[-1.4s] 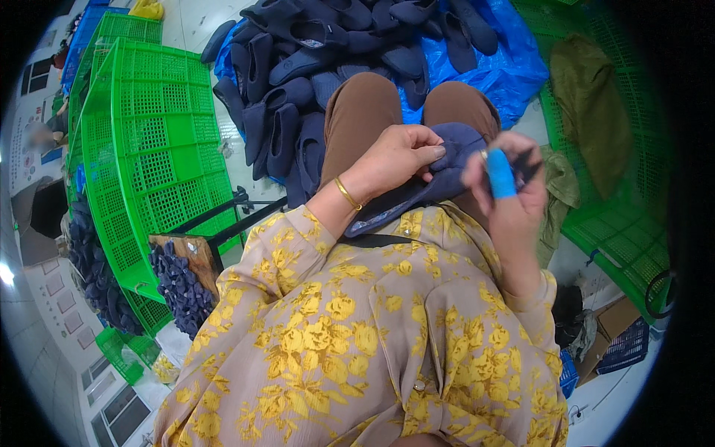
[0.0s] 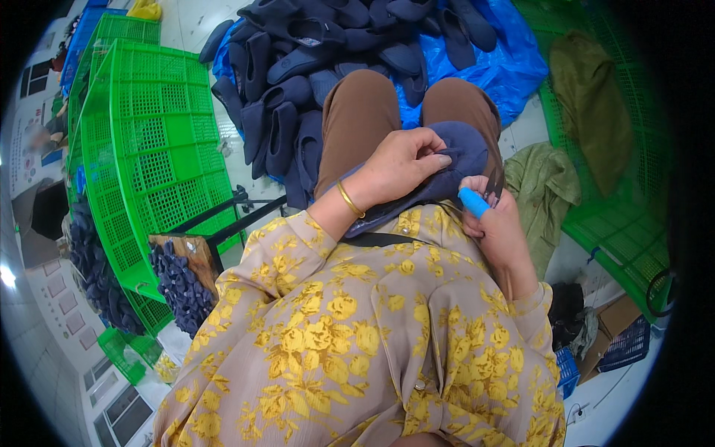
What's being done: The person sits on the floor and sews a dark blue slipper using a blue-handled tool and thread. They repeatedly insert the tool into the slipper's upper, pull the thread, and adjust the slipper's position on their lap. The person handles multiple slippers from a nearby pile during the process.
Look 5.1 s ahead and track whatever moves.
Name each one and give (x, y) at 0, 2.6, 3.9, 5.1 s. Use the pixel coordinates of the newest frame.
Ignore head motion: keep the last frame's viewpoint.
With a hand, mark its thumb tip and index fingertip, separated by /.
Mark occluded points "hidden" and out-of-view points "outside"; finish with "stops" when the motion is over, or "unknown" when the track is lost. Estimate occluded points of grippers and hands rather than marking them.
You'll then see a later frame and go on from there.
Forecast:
dark blue slipper with bow: (425, 181) (411, 164) (423, 178) (424, 161)
small dark scissors: (493, 190) hidden (548, 205) (571, 344)
left hand: (447, 161)/(441, 155) (458, 185)/(440, 180) (423, 161)/(421, 161) (446, 187)/(437, 187)

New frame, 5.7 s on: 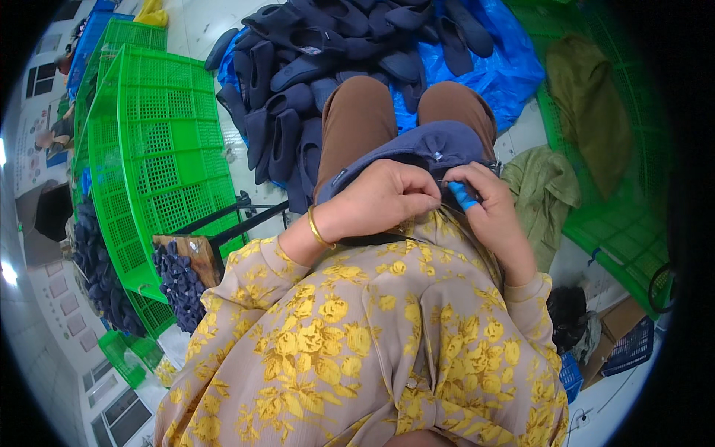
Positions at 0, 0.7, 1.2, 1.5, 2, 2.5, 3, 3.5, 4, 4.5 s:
dark blue slipper with bow: (408, 160) (412, 159) (415, 158) (414, 159) (417, 171) (416, 176) (415, 176) (413, 175) (414, 176) (416, 165)
small dark scissors: (475, 188) (554, 190) (596, 227) (626, 241) (558, 204) (463, 171) (491, 177) (480, 157) (488, 177) (482, 177)
left hand: (436, 195)/(435, 201) (437, 182)/(435, 177) (445, 172)/(445, 167) (443, 167)/(449, 165) (438, 155)/(432, 158) (438, 156)/(433, 162) (433, 140)/(430, 147) (435, 142)/(425, 141) (435, 130)/(433, 134) (378, 214)/(384, 195)
right hand: (463, 193)/(450, 180) (566, 169)/(561, 153) (605, 212)/(604, 197) (647, 232)/(645, 209) (522, 189)/(517, 165) (458, 186)/(463, 179) (467, 177)/(476, 162) (462, 159)/(463, 152) (464, 194)/(454, 174) (443, 191)/(448, 184)

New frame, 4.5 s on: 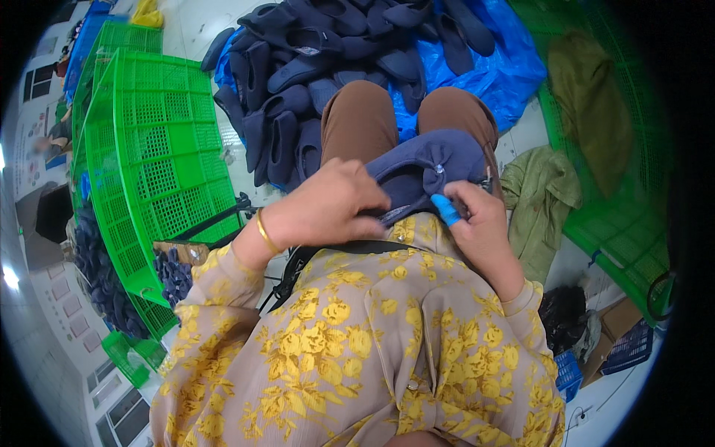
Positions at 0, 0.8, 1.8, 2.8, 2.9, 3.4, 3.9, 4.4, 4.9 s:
dark blue slipper with bow: (416, 175) (66, 186) hidden hidden hidden hidden hidden hidden hidden
plain dark blue slipper: hidden (285, 169) (319, 151) (406, 166) stops
small dark scissors: (483, 187) (546, 160) (578, 221) (521, 219) (495, 220) (478, 219) (505, 215) (493, 220) (487, 224)
dark blue fabric bow: hidden (412, 208) (412, 208) (412, 208) (420, 213) (415, 196) (457, 192) (447, 201) (446, 212)
left hand: (378, 227)/(383, 207) (89, 176)/(79, 181) (308, 119)/(302, 121) (376, 214)/(383, 199) (389, 227)/(395, 219) (394, 208)/(393, 198) (413, 167)/(414, 186) (442, 201)/(447, 196) (443, 217)/(451, 208)
right hand: (443, 201)/(448, 194) (523, 148)/(524, 143) (571, 206)/(569, 206) (501, 210)/(504, 203) (474, 213)/(475, 207) (446, 224)/(447, 197) (464, 209)/(467, 196) (456, 216)/(464, 195) (454, 217)/(453, 212)

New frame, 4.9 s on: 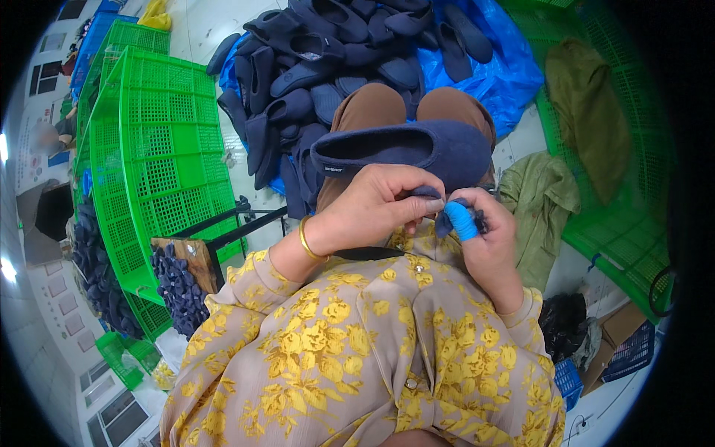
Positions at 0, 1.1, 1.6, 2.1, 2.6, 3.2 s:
dark blue fabric bow: (442, 207) (422, 234) (420, 239) stops
left hand: (437, 206)/(446, 199) (410, 239)/(411, 229) (408, 244)/(409, 234) (411, 244)/(411, 238) (415, 248)/(415, 240) (418, 246)/(421, 234)
right hand: (449, 209)/(448, 205) (456, 240)/(450, 225) (463, 260)/(441, 237) (448, 256)/(435, 237) (440, 255)/(435, 240) (443, 251)/(436, 237)

